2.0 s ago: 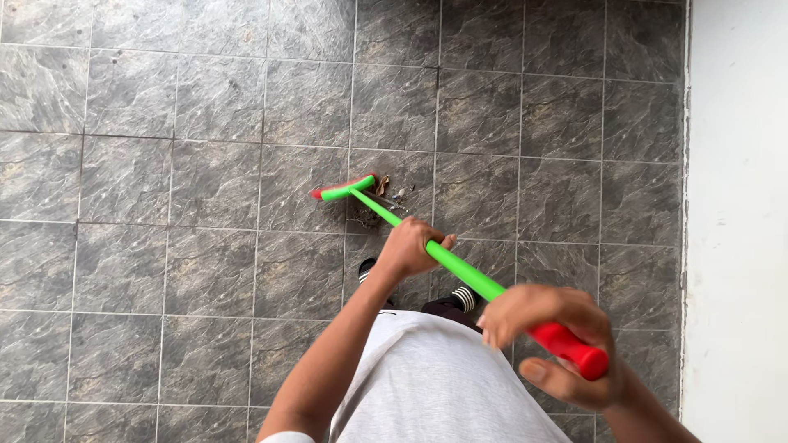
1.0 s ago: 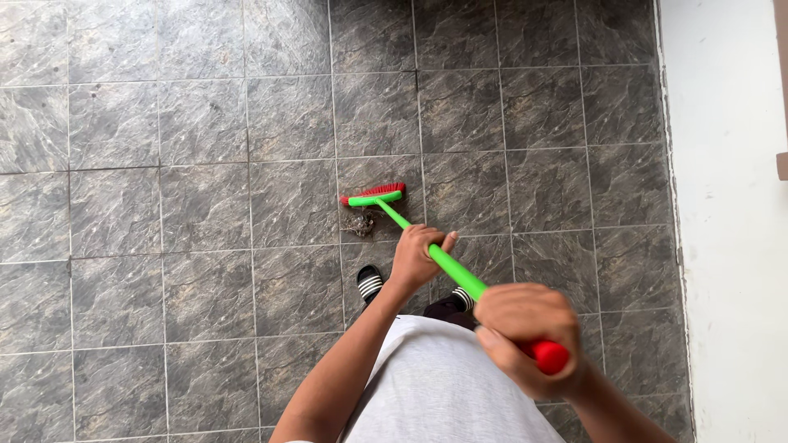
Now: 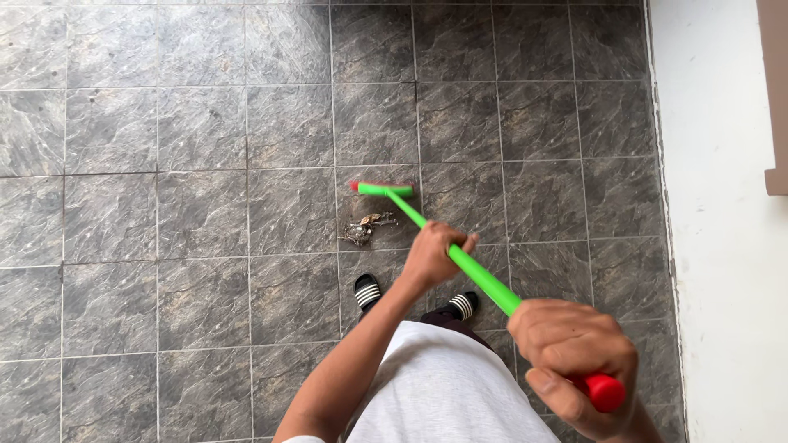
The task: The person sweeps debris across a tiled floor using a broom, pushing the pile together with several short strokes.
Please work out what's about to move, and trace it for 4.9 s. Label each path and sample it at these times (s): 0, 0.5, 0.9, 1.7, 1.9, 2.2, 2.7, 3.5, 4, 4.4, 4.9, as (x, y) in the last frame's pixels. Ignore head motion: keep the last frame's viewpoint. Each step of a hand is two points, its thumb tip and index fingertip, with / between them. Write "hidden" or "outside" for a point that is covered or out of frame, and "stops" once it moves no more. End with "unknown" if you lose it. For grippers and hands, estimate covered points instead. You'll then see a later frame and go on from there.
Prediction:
green broom with red bristles: (456, 253) (385, 231) (438, 266) (508, 292) (507, 306) (499, 306) (577, 384) (532, 361) (564, 381) (526, 354) outside
left hand: (477, 239)/(461, 255) (408, 219)/(388, 232) (467, 258)/(447, 268) (536, 308)/(521, 309) (539, 332)/(497, 325) (528, 326)/(495, 326) (600, 402)/(554, 391) (512, 347)/(505, 345) (549, 373)/(554, 371) (518, 344)/(506, 341) (650, 438)/(626, 427)
right hand: (533, 373)/(561, 380) (397, 314)/(425, 327) (495, 387)/(531, 386) (520, 379)/(538, 385) (530, 413)/(538, 406) (569, 432)/(609, 442) outside outside outside outside outside

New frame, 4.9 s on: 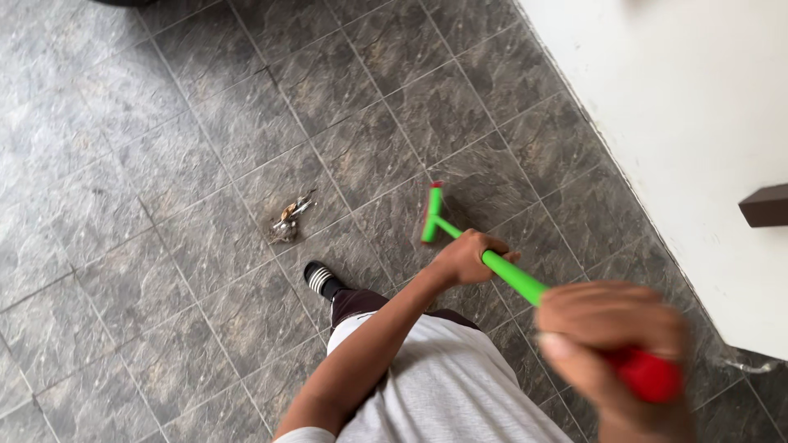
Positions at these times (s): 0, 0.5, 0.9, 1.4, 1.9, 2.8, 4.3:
green broom with red bristles: (491, 260) (500, 259) (450, 246) (539, 209) (464, 130) (317, 89) (341, 28)
left hand: (517, 258)/(502, 262) (504, 262)/(494, 263) (444, 247)/(440, 244) (545, 220)/(527, 226) (486, 148)/(477, 156) (351, 100)/(350, 112) (353, 42)/(361, 68)
right hand: (561, 343)/(574, 362) (591, 320)/(626, 332) (536, 288)/(562, 306) (584, 263)/(640, 277) (492, 155)/(533, 145) (367, 22)/(394, 9) outside

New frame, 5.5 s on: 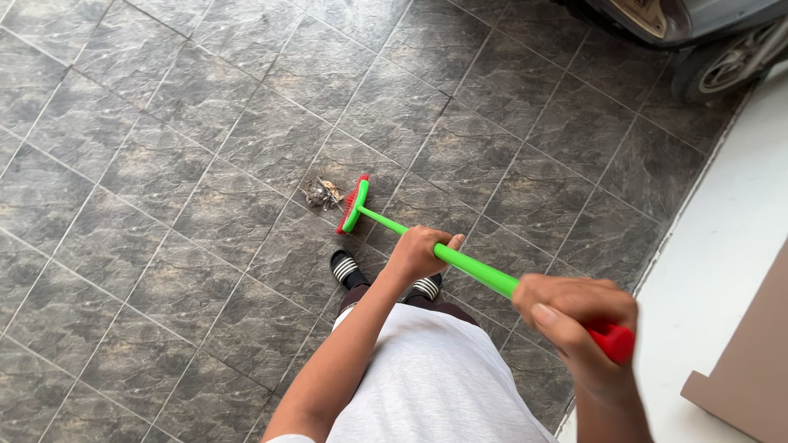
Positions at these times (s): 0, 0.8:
green broom with red bristles: (442, 252) (507, 256)
left hand: (463, 240)/(451, 253) (528, 254)/(518, 256)
right hand: (551, 313)/(577, 353) (555, 324)/(598, 337)

